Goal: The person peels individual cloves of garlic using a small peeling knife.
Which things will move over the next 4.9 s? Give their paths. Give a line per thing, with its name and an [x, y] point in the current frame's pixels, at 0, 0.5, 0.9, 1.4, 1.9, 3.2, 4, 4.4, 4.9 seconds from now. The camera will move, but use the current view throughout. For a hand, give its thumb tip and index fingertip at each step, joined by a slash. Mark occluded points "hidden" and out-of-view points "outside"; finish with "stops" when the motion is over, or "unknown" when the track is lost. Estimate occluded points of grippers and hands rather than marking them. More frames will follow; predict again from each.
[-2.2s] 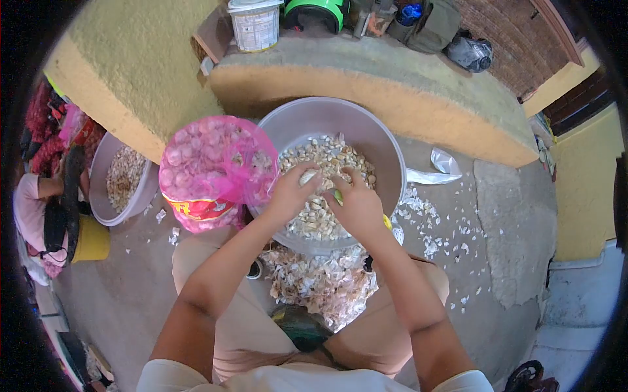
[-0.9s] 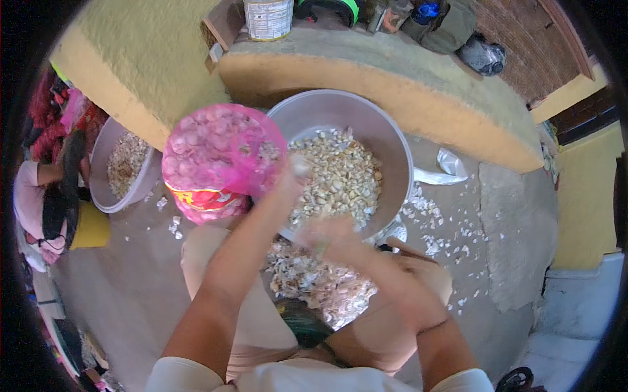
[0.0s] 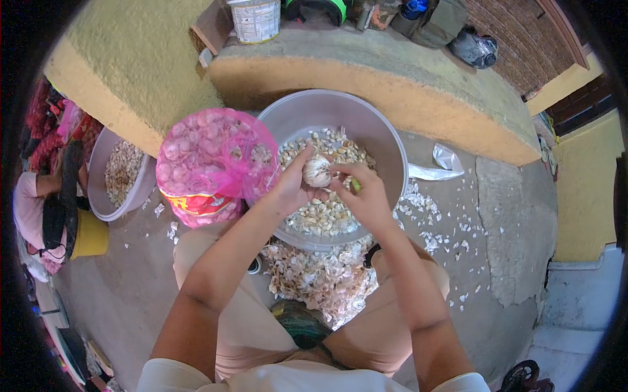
small knife with green and yellow handle: [355, 184] [343, 183] [349, 178] [341, 172] [338, 177] [338, 178] [366, 226] [337, 176] [336, 192]
left hand: [306, 146]/[328, 158] [307, 148]/[327, 155] [304, 148]/[321, 148] [305, 149]/[316, 147] [310, 151]/[321, 149] [318, 160]/[319, 153] [305, 147]/[309, 143] [307, 153]/[315, 145] [308, 153]/[319, 151]
right hand: [335, 183]/[338, 170] [325, 187]/[331, 164] [339, 183]/[341, 180] [340, 174]/[342, 174] [326, 180]/[338, 183] [325, 185]/[339, 185] [302, 245]/[318, 236] [320, 191]/[336, 183] [318, 193]/[336, 194]

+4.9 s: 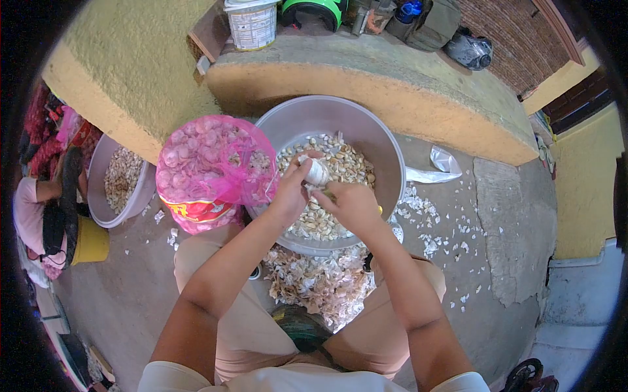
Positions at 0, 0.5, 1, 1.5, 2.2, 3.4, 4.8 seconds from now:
small knife with green and yellow handle: [334, 197] [320, 241] [331, 182] [330, 189] [333, 183] [334, 183] [321, 246]
white garlic bulb: [315, 171] [305, 171] [307, 177] [306, 185] [313, 190] [311, 175] [299, 171]
left hand: [306, 159]/[316, 156] [288, 147]/[308, 154] [291, 146]/[312, 160] [298, 150]/[314, 170] [310, 157]/[323, 174] [300, 161]/[313, 158] [286, 148]/[298, 152]
right hand: [316, 198]/[334, 199] [311, 248]/[323, 241] [329, 190]/[327, 164] [327, 197]/[320, 174] [328, 186]/[326, 168] [327, 187]/[324, 166] [323, 261]/[313, 252]

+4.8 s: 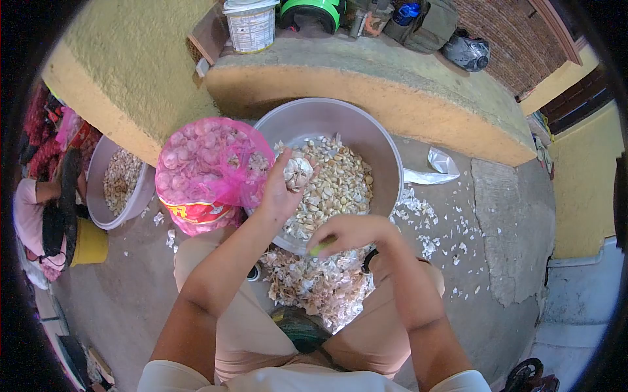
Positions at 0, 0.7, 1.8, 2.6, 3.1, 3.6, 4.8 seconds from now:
small knife with green and yellow handle: [320, 247] [324, 182] [348, 170] [329, 184] [326, 182] [343, 177] [325, 183]
white garlic bulb: [297, 172] [298, 173] [317, 176] [305, 172] [306, 173] [315, 175] [304, 171]
left hand: [284, 150]/[296, 154] [288, 156]/[294, 154] [312, 166]/[318, 166] [295, 154]/[312, 158] [293, 156]/[311, 159] [301, 158]/[321, 165] [305, 167]/[300, 156]
right hand: [321, 262]/[312, 253] [317, 190]/[313, 164] [343, 175]/[344, 162] [321, 192]/[324, 162] [321, 190]/[320, 168] [333, 179]/[333, 161] [320, 192]/[320, 165]

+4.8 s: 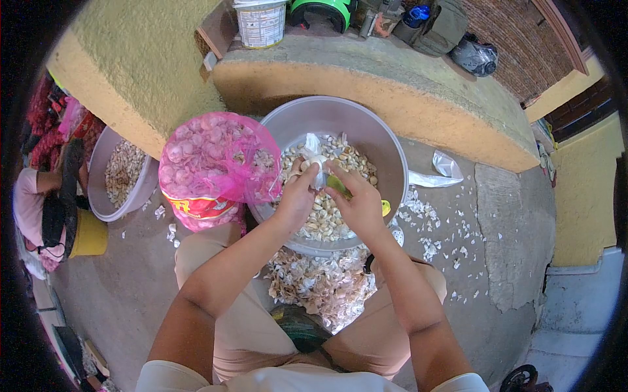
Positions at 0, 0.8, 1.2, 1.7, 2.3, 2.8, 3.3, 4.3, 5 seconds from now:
small knife with green and yellow handle: [335, 182] [340, 179] [336, 182] [338, 179] [336, 179] [334, 182] [349, 173] [340, 181] [334, 259]
white garlic bulb: [313, 170] [315, 167] [312, 164] [313, 167] [312, 165] [312, 166] [320, 169] [316, 177] [301, 229]
left hand: [314, 165]/[308, 155] [318, 170]/[311, 159] [315, 167]/[306, 153] [316, 171]/[307, 157] [315, 168]/[305, 154] [312, 170]/[310, 163] [316, 172]/[317, 161] [310, 175]/[318, 162] [299, 220]/[302, 208]
right hand: [329, 192]/[330, 165] [331, 188]/[334, 162] [327, 192]/[331, 161] [330, 188]/[332, 160] [329, 189]/[330, 161] [330, 187]/[328, 164] [339, 179]/[341, 160] [334, 192]/[335, 171] [331, 270]/[327, 251]

